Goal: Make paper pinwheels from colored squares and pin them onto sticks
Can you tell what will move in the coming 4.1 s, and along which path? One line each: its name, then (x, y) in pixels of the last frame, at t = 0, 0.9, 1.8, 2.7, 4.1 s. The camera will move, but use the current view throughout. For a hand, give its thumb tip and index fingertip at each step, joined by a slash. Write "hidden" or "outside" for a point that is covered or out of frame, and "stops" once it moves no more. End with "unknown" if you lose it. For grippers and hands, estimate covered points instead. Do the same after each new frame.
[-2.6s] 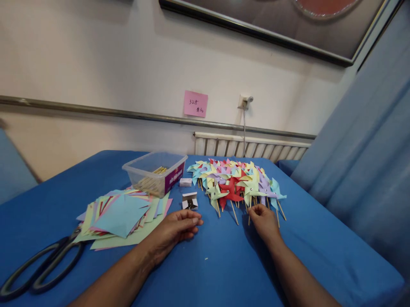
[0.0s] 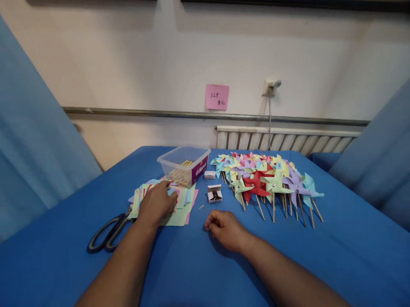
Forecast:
light blue paper square: (168, 193) hidden (217, 206) (215, 196) (218, 206)
right hand: (213, 227)/(205, 229) (208, 224)/(204, 224) (225, 194)/(210, 204) (223, 196)/(222, 191) (225, 196)/(227, 194)

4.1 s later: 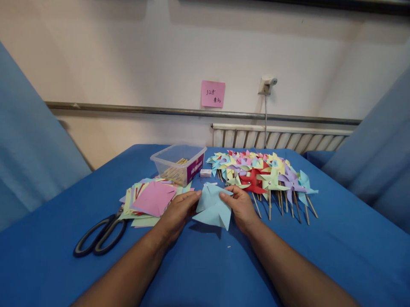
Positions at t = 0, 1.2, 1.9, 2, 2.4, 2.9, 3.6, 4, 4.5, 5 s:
light blue paper square: (213, 206) (210, 203) (203, 198) stops
left hand: (203, 193)/(208, 201) (209, 199)/(212, 202) (203, 196)/(205, 193) (201, 194)/(203, 189) (201, 194)/(203, 186) (202, 195)/(203, 187) (204, 196)/(204, 193) (206, 197)/(208, 194) (211, 204)/(209, 194) (211, 203)/(210, 193)
right hand: (221, 195)/(223, 193) (217, 199)/(214, 195) (219, 202)/(221, 187) (217, 209)/(213, 193) (210, 212)/(207, 207) (213, 209)/(206, 203) (212, 207)/(211, 210) (215, 206)/(215, 211) stops

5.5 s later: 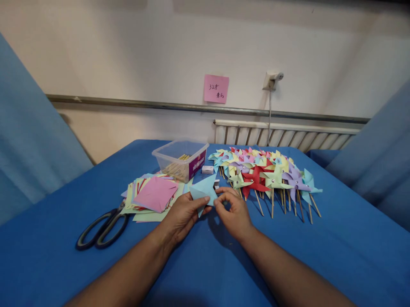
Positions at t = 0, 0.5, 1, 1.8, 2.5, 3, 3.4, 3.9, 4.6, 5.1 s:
light blue paper square: (206, 192) (205, 191) (214, 207) (212, 207) (218, 194) (214, 202) (213, 202) (213, 202) (202, 192) (204, 192)
left hand: (212, 198)/(212, 191) (211, 196)/(210, 190) (212, 209)/(214, 205) (211, 207)/(209, 198) (210, 195)/(213, 197) (215, 203)/(214, 206) (214, 203)/(216, 206) (213, 204)/(214, 203) (204, 194)/(206, 192) (205, 195)/(207, 192)
right hand: (217, 202)/(217, 207) (216, 202)/(216, 203) (226, 187)/(217, 193) (214, 202)/(216, 194) (221, 194)/(225, 188) (214, 200)/(218, 194) (214, 201)/(217, 195) (214, 201)/(217, 195) (217, 202)/(222, 181) (210, 207)/(208, 201)

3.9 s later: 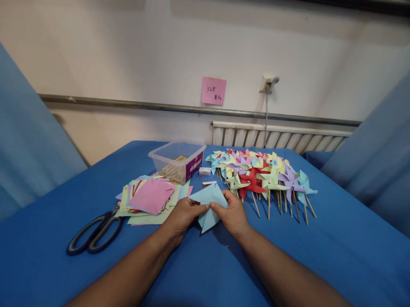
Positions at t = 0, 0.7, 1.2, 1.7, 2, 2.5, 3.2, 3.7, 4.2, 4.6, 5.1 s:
light blue paper square: (209, 205) (199, 195) (200, 195) (200, 195) (201, 196) (203, 198) (205, 201) (205, 201) (210, 211) (211, 219) (214, 200)
left hand: (210, 206)/(211, 205) (201, 196)/(203, 195) (202, 197)/(203, 195) unknown
right hand: (211, 204)/(213, 197) (214, 205)/(219, 183) (207, 210)/(205, 204) (206, 212)/(201, 202) (205, 215)/(200, 212) (211, 205)/(212, 210) (212, 204)/(213, 209) (212, 205)/(213, 209) (221, 192)/(219, 192) (207, 218)/(210, 205) (216, 198)/(221, 191)

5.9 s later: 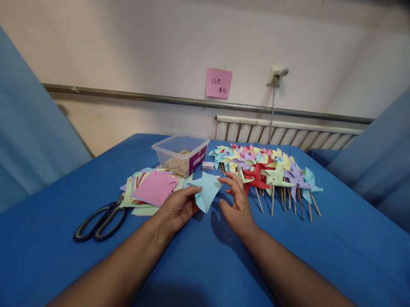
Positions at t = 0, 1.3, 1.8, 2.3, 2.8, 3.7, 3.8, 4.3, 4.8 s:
light blue paper square: (206, 190) (209, 195) (209, 198) (212, 214) (220, 192) (207, 190) (207, 191) (207, 194) (207, 194)
left hand: (204, 189)/(205, 186) (213, 195)/(210, 193) (212, 197)/(211, 194) (210, 214)/(211, 214) (217, 197)/(217, 196) (205, 189)/(206, 185) (205, 190)/(207, 184) (208, 193)/(209, 189) (207, 193)/(209, 188)
right hand: (221, 201)/(219, 181) (216, 198)/(218, 203) (215, 198)/(218, 201) (210, 209)/(212, 194) (223, 188)/(230, 182) (219, 199)/(217, 185) (216, 202)/(212, 192) (213, 204)/(211, 199) (216, 202)/(209, 198)

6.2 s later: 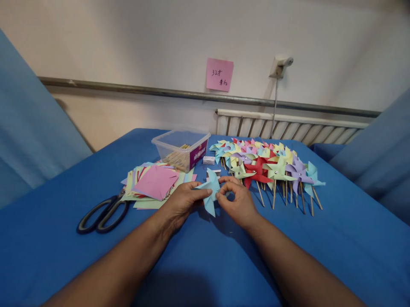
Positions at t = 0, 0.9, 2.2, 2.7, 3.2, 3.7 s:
light blue paper square: (211, 188) (212, 188) (198, 178) (193, 175) stops
left hand: (214, 191)/(213, 188) (213, 189)/(212, 187) (199, 179)/(196, 181) (194, 176)/(190, 178) stops
right hand: (219, 194)/(221, 199) (217, 191)/(221, 183) (223, 184)/(221, 184) (213, 183)/(212, 184) (210, 183)/(208, 184) (211, 188)/(209, 188)

